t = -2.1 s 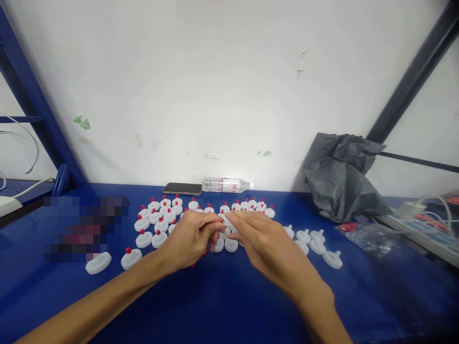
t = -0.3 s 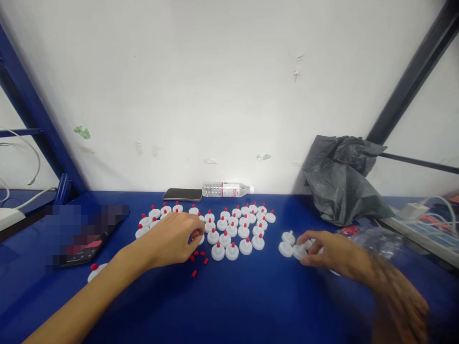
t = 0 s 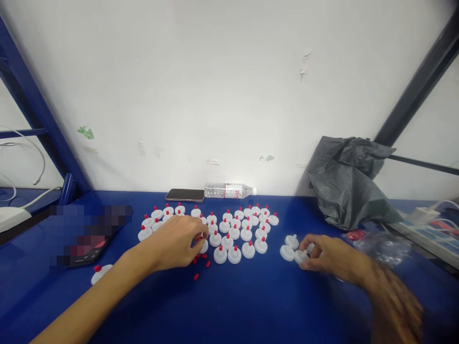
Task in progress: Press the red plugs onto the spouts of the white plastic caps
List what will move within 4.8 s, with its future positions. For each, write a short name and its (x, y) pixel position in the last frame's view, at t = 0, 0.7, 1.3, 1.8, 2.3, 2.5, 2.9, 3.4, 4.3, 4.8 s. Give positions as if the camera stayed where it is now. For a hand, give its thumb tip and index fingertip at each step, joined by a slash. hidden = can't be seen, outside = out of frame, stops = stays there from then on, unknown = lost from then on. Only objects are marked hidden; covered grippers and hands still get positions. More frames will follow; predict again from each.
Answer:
white plastic spout cap: (302, 256) (299, 244) (275, 240) (245, 250) (245, 244) (245, 245) (244, 249) (241, 243) hidden hidden
left hand: (199, 237)/(202, 243) (201, 255)/(205, 259) (214, 230)/(215, 231) (219, 239)/(231, 236) unknown
right hand: (306, 261)/(302, 256) (300, 246)/(298, 245) (276, 245)/(270, 236) (244, 266)/(244, 247) (246, 253)/(243, 238) (244, 254)/(241, 239) (241, 259)/(238, 240) (235, 256)/(231, 237) (300, 223)/(294, 223) (292, 250)/(280, 239)

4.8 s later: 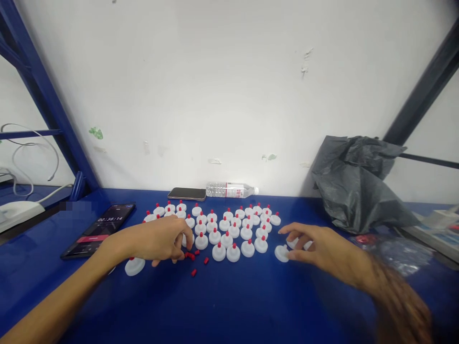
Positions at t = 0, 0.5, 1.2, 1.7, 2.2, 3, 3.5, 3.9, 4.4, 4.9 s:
white plastic spout cap: (282, 253) (282, 256) (240, 253) (246, 245) (242, 243) (239, 242) (285, 243) (276, 247) stops
white plastic spout cap: (293, 242) (293, 242) (293, 242) (293, 242) (293, 242) (293, 242) (293, 242) (293, 242) (296, 244) (267, 234)
small red plug: hidden hidden (229, 243) (227, 241) (228, 242) (230, 241) (281, 236) (279, 239) stops
right hand: (292, 250)/(280, 238) (290, 262)/(282, 258) (244, 263)/(233, 245) (243, 252)/(237, 238) (242, 252)/(233, 234) (239, 253)/(228, 235) (284, 236)/(282, 240) (298, 230)/(284, 227) (298, 249)/(291, 242) (272, 238)/(265, 230)

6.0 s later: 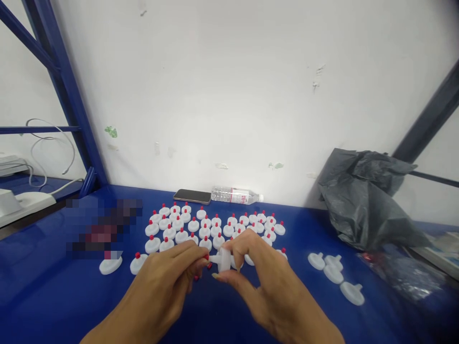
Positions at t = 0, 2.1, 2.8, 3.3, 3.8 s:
white plastic spout cap: (223, 260) (297, 254) stops
white plastic spout cap: (316, 261) (317, 236) (226, 258) (224, 259) (222, 259)
small red plug: (207, 257) (301, 247) stops
left hand: (198, 260)/(207, 266) (194, 276)/(217, 275) (205, 252)/(215, 255) (207, 249)/(211, 250) unknown
right hand: (222, 269)/(231, 270) (318, 235)/(308, 228) (226, 272)/(216, 241) (222, 273)/(213, 242) (220, 274)/(213, 246)

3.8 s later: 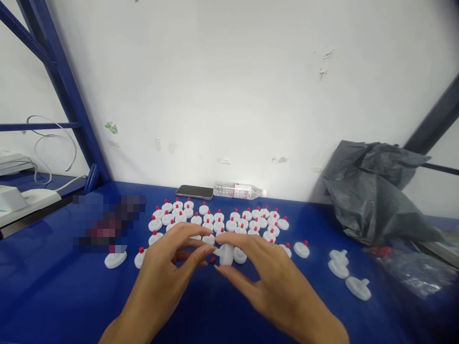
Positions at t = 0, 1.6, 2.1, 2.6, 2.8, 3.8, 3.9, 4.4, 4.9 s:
white plastic spout cap: (225, 254) (310, 228) (308, 239) stops
white plastic spout cap: (339, 257) (339, 257) (339, 257) (335, 253) (338, 252) (235, 261) (234, 261) (236, 253) (234, 256)
right hand: (223, 269)/(215, 242) (314, 225)/(308, 226) (329, 231)/(327, 230) (332, 243)/(340, 251) (334, 249)/(333, 250) (232, 278)/(223, 246) (232, 278)/(224, 248) (232, 266)/(229, 251) (229, 271)/(252, 280)

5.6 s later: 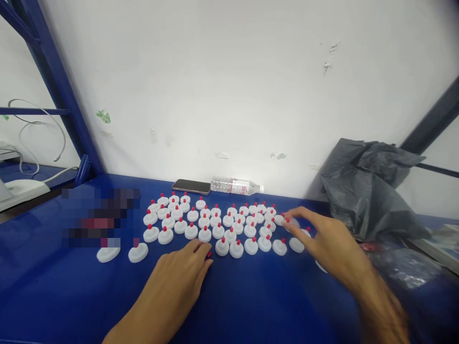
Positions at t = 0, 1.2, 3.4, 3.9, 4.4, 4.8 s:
white plastic spout cap: hidden (323, 252) (294, 221) (301, 220) (285, 207) (285, 207)
white plastic spout cap: (350, 281) (350, 281) (350, 281) (350, 281) (343, 277) (329, 251)
right hand: (289, 221)/(286, 222) (319, 254)/(315, 252) (293, 218)/(291, 217) (314, 218)/(309, 218) (342, 270)/(336, 271) (323, 251)/(314, 245)

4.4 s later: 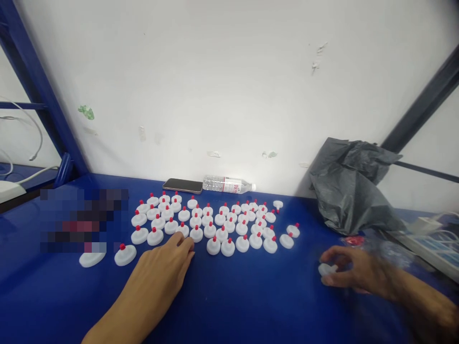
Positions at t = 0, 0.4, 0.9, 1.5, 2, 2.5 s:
white plastic spout cap: (328, 270) (315, 246) (227, 269) (219, 256) (218, 251) (276, 201)
small red plug: hidden (204, 253) (213, 260) (203, 252) (245, 220) (271, 200)
left hand: (184, 248)/(189, 252) (199, 251)/(206, 254) (210, 258)/(224, 259) (200, 255)/(210, 261) (203, 252)/(213, 256) (208, 168)/(223, 164)
right hand: (328, 264)/(322, 264) (310, 246)/(302, 241) (224, 285)/(215, 247) (218, 268)/(210, 251) (217, 264)/(201, 250) (274, 197)/(275, 200)

